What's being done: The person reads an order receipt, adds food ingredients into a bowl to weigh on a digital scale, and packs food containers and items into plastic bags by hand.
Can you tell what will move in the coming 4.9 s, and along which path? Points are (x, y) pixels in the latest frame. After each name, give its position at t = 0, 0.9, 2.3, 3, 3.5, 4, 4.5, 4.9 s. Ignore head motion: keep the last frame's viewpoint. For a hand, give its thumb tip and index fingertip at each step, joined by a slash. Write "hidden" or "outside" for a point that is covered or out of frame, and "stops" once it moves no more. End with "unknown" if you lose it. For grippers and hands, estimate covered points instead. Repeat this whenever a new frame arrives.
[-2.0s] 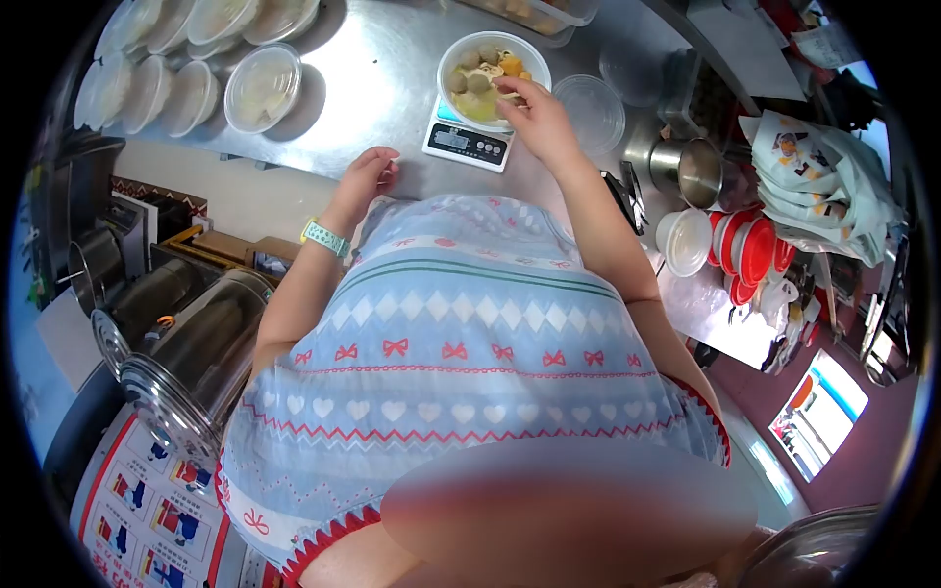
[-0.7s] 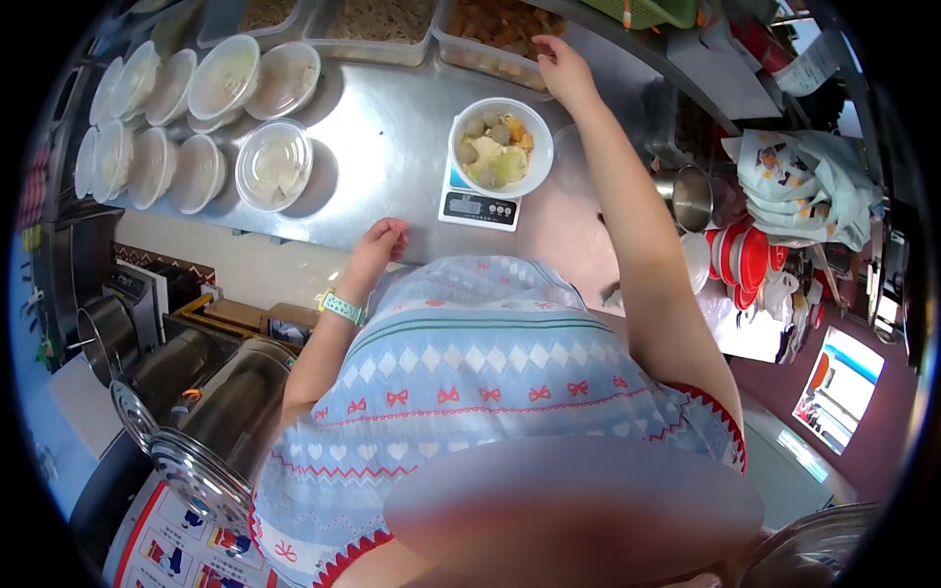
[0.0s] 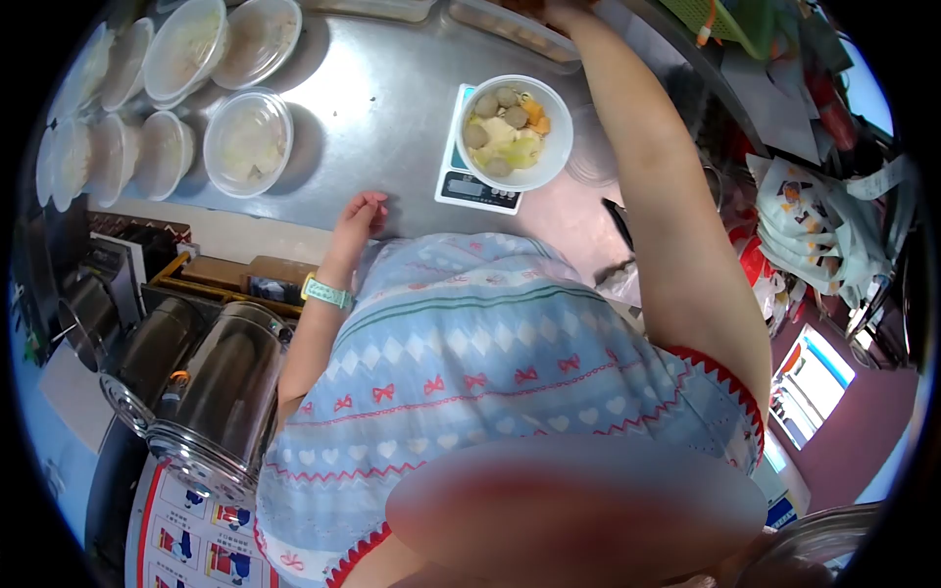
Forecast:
left hand: (374, 203)/(384, 198) (392, 211)/(402, 207) (501, 239)/(507, 238) (495, 244)/(502, 241) (490, 250)/(496, 247) (486, 248)/(493, 245) (485, 247)/(490, 245) (479, 250)/(485, 248)
right hand: (540, 3)/outside (561, 156)/(559, 138) (629, 247)/(622, 248) (622, 244)/(616, 242) (615, 246)/(608, 242) (606, 248)/(597, 244) (582, 255)/(578, 244) (582, 253)/(578, 241)

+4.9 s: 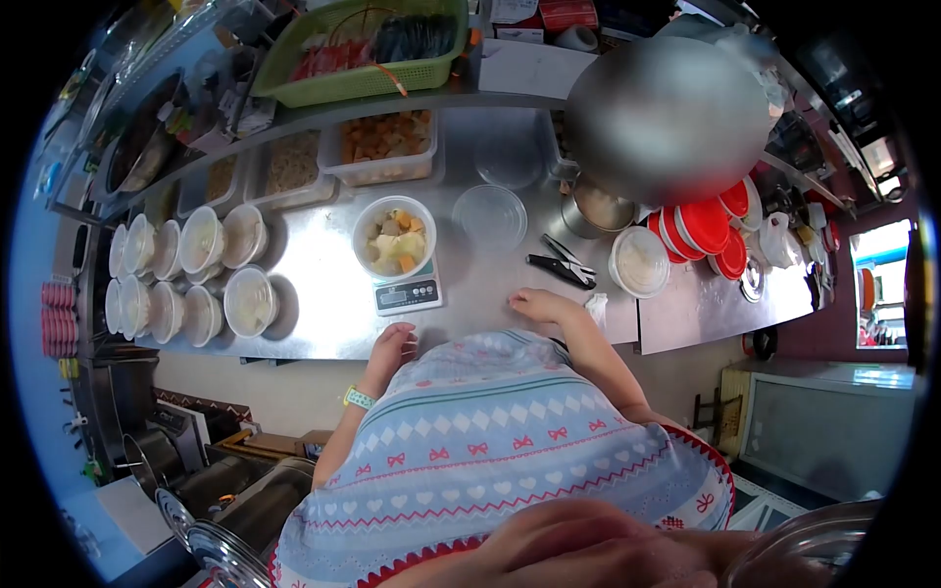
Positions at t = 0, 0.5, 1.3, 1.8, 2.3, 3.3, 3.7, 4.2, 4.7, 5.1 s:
left hand: (404, 332)/(411, 330) (380, 294)/(386, 291) (379, 282)/(380, 281) (365, 278)/(368, 277) (338, 282)/(339, 280) (321, 337)/(317, 327) stops
right hand: (512, 307)/(511, 302) (514, 308)/(512, 304) (414, 247)/(400, 237) (416, 243)/(412, 239) (373, 222)/(366, 216) (292, 168)/(289, 159) (217, 186)/(219, 178) (228, 198)/(232, 193) stops

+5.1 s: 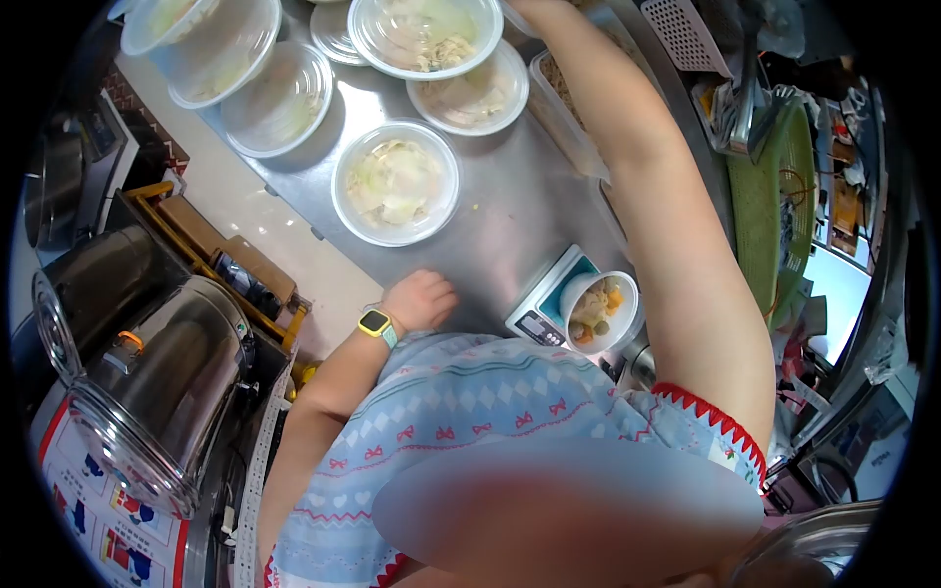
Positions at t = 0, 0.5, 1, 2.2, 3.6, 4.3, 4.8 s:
bunch of pale shredded food strips: hidden (543, 6) hidden (623, 249) (607, 310) (600, 344) (600, 344)
left hand: (447, 310)/(452, 301) (449, 311)/(452, 304) (448, 311)/(450, 304) (451, 309)/(454, 305) (456, 308)/(458, 305) (427, 343)/(431, 336) (424, 341)/(424, 335)
right hand: (495, 10)/(498, 2) outside outside (662, 229)/(659, 217) (601, 332)/(604, 316) (658, 277)/(654, 255) outside

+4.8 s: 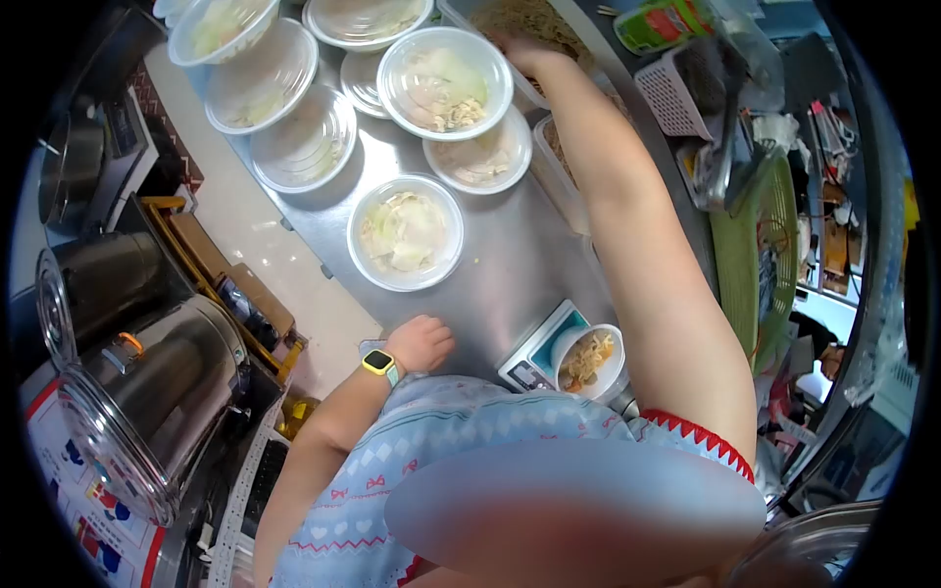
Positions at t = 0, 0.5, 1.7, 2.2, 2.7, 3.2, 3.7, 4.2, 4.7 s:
white plastic bowl of meatballs and vegetables: (590, 362) (590, 362) (590, 357) (600, 346) (601, 349) (611, 354) (566, 377) (384, 472) (298, 525)

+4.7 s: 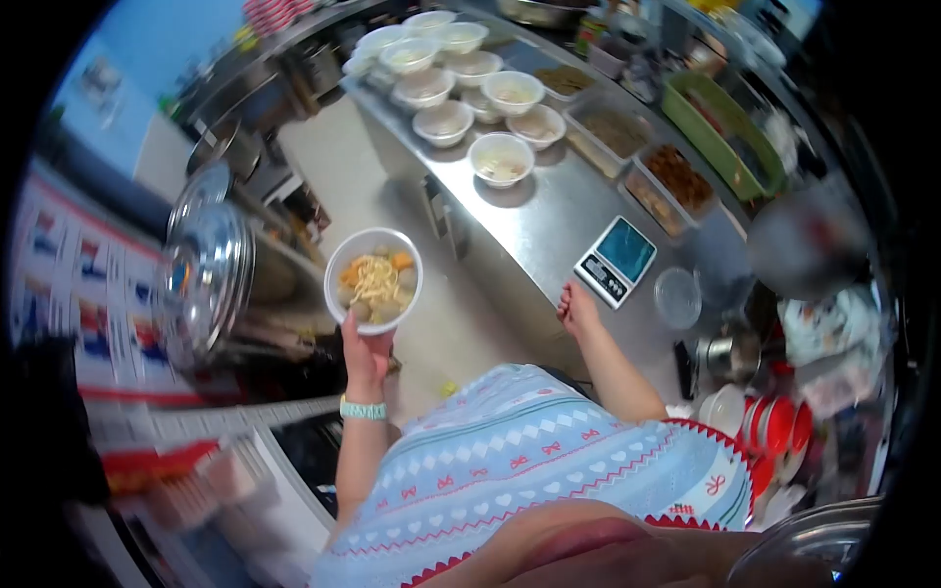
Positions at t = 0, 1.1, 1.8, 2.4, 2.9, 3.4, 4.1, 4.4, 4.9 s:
white plastic bowl of meatballs and vegetables: (373, 281) (637, 92) (629, 81) (626, 88) (620, 90) (646, 129) (473, 269) (385, 363) (348, 373)
left hand: (352, 311)/(365, 293) (622, 62)/(623, 81) (612, 45)/(618, 64) (606, 49)/(617, 71) (604, 54)/(614, 77) (633, 93)/(639, 114) (455, 294)/(436, 277) (379, 386)/(363, 381) (354, 385)/(346, 389)
right hand: (570, 279)/(565, 289) (673, 372)/(672, 371) (656, 357)/(655, 354) (644, 364)/(645, 361) (627, 367)/(629, 364) (669, 406)/(673, 401) (617, 305)/(610, 306) (452, 294)/(450, 303) (314, 345)/(325, 360)

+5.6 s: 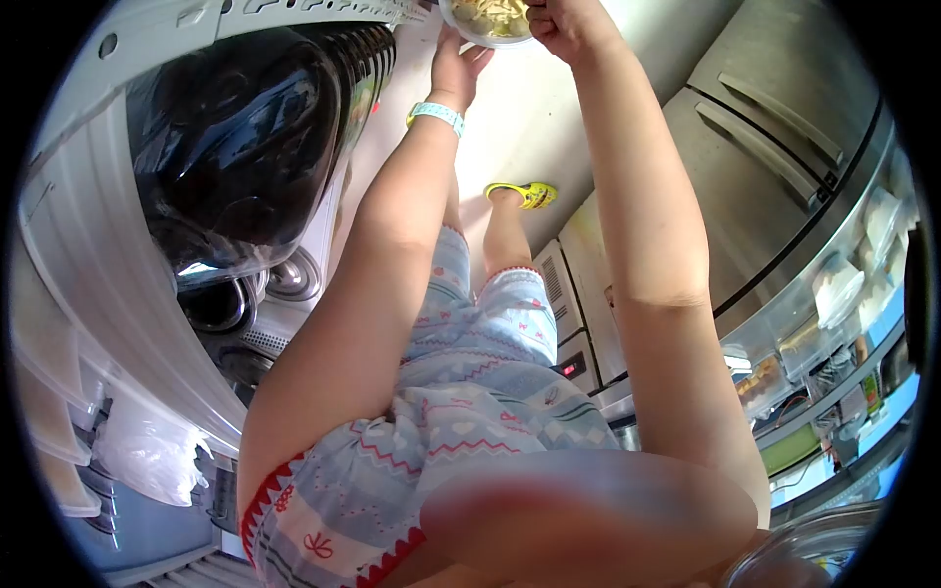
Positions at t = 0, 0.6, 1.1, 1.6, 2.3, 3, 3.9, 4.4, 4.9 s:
left hand: (454, 29)/(457, 18) (454, 105)/(456, 103) (429, 201)/(428, 199) (448, 211)/(439, 207) (456, 216)/(444, 208) (452, 212)/(437, 210) (468, 154)/(460, 152) (455, 128)/(448, 128) (449, 154)/(443, 153)
right hand: outside (548, 57)/(532, 63) (543, 193)/(547, 193) (512, 178)/(508, 176) (520, 184)/(519, 182) (519, 190)/(517, 189) (533, 174)/(532, 172) (524, 165)/(522, 163) (530, 164)/(528, 163)

